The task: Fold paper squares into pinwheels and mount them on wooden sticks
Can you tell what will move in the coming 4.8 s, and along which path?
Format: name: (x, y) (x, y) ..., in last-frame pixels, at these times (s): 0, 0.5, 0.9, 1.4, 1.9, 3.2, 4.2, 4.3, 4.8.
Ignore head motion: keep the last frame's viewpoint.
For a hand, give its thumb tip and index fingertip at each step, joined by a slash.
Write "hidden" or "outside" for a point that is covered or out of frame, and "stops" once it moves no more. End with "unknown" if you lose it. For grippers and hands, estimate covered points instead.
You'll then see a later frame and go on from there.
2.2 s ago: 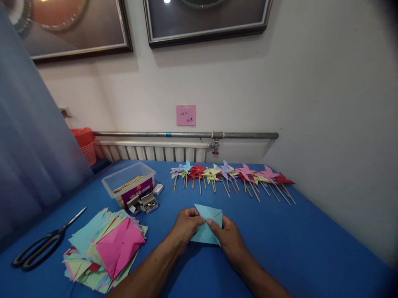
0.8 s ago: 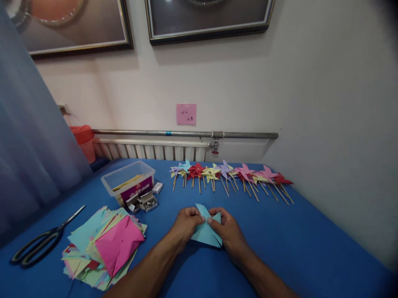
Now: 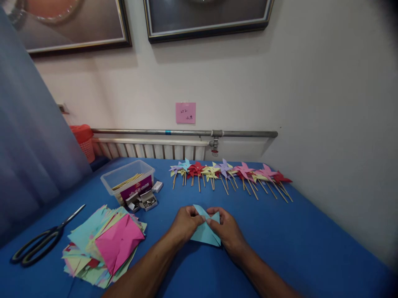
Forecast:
light blue paper pinwheel: (206, 226) (197, 216) (201, 221) (202, 221) (201, 222) (197, 214) (202, 215) (202, 214) (204, 222)
left hand: (207, 218)/(200, 218) (197, 209)/(192, 209) (203, 213)/(198, 214) (206, 213)/(200, 214) (206, 214)/(200, 215) (197, 208)/(193, 209) (206, 214)/(203, 213) (207, 215)/(204, 213) (208, 216)/(206, 216)
right hand: (205, 217)/(207, 211) (207, 217)/(204, 211) (204, 216)/(206, 222) (205, 216)/(207, 219) (204, 218)/(206, 220) (203, 231)/(198, 213) (205, 214)/(211, 216) (204, 213)/(210, 209) (205, 213)/(202, 214)

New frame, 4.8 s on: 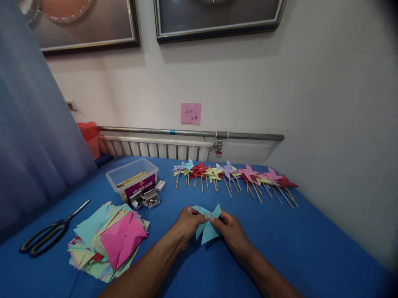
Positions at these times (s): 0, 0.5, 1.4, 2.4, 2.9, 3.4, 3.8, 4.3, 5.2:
light blue paper pinwheel: (208, 223) (200, 214) (205, 215) (206, 216) (207, 217) (209, 219) (210, 220) (211, 219) (213, 216)
left hand: (211, 217)/(209, 217) (203, 210)/(199, 210) (210, 215)/(208, 216) (212, 217)/(207, 218) (213, 219)/(213, 216) (210, 218)/(206, 218) (212, 218)/(207, 218) (210, 217)/(206, 218) (177, 196)/(177, 199)
right hand: (209, 215)/(206, 215) (210, 217)/(210, 211) (208, 216)/(210, 224) (209, 215)/(211, 222) (208, 214)/(213, 208) (209, 215)/(209, 213) (209, 215)/(210, 212) (209, 216)/(210, 215) (212, 213)/(210, 211)

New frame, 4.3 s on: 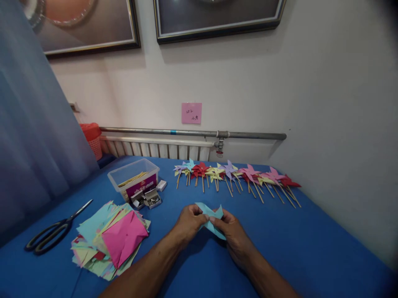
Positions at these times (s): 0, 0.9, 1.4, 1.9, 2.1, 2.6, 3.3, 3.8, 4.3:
left hand: (211, 216)/(207, 217) (178, 195)/(178, 199) (154, 198)/(156, 199) (153, 198)/(155, 200) (154, 195)/(155, 198) (176, 207)/(176, 211) (177, 210)/(178, 214) (180, 207)/(178, 211) (185, 210)/(188, 212)

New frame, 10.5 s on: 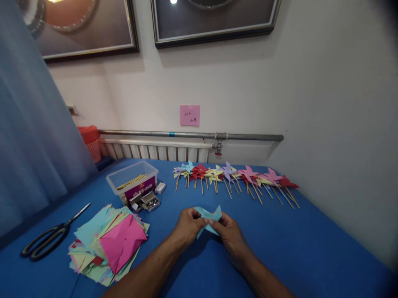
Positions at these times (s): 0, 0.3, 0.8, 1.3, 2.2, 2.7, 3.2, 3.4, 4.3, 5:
wooden stick: hidden hidden hidden hidden hidden hidden (138, 169) (158, 165) hidden hidden
left hand: (209, 220)/(206, 221) (207, 219)/(205, 222) (209, 219)/(204, 221) (209, 219)/(204, 221) (146, 170)/(146, 172) unknown

